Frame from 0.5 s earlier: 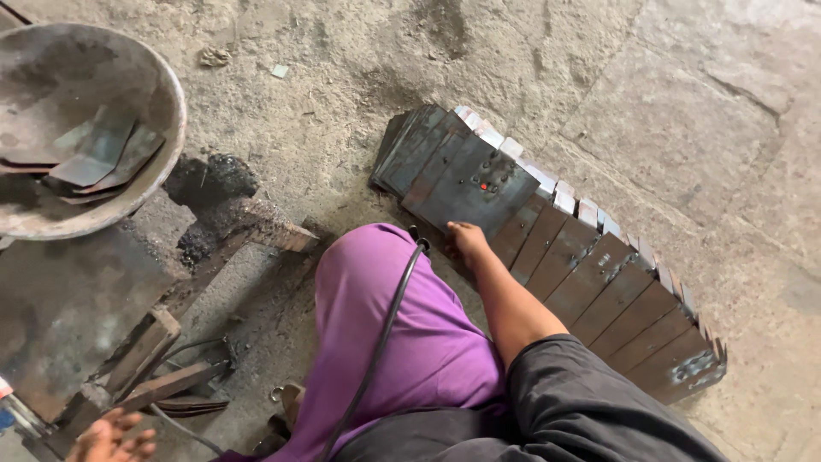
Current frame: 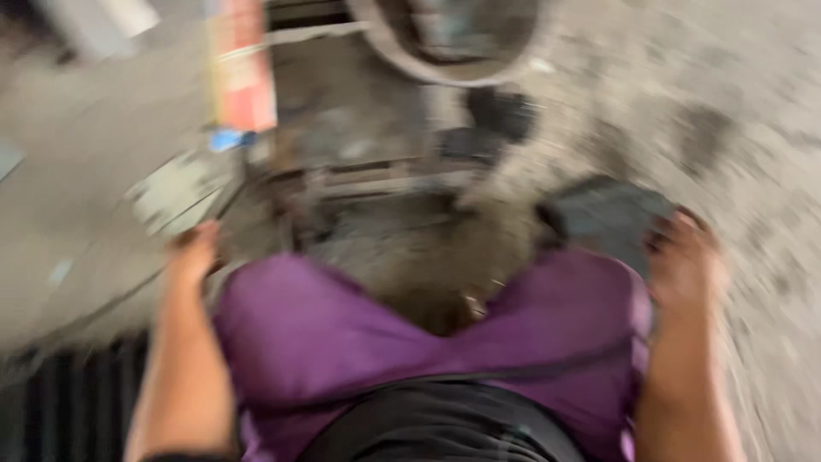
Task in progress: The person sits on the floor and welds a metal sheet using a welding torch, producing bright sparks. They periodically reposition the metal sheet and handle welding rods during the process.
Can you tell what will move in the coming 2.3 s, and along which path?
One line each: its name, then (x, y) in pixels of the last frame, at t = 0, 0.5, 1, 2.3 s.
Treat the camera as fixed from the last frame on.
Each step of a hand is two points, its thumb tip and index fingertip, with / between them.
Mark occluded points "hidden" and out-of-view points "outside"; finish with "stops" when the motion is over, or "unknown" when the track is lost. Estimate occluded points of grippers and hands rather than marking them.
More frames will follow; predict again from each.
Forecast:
welded square metal sheet: (598, 282) (552, 294) stops
thin gray welding cable: (309, 256) (310, 285) (314, 257) (289, 255)
left hand: (216, 218)/(216, 224) (288, 259)/(287, 270) (304, 257)/(306, 266) (293, 195)/(296, 193)
right hand: (683, 218)/(680, 210) (561, 235)/(561, 221) (505, 252)/(509, 233) (492, 249)/(505, 228)

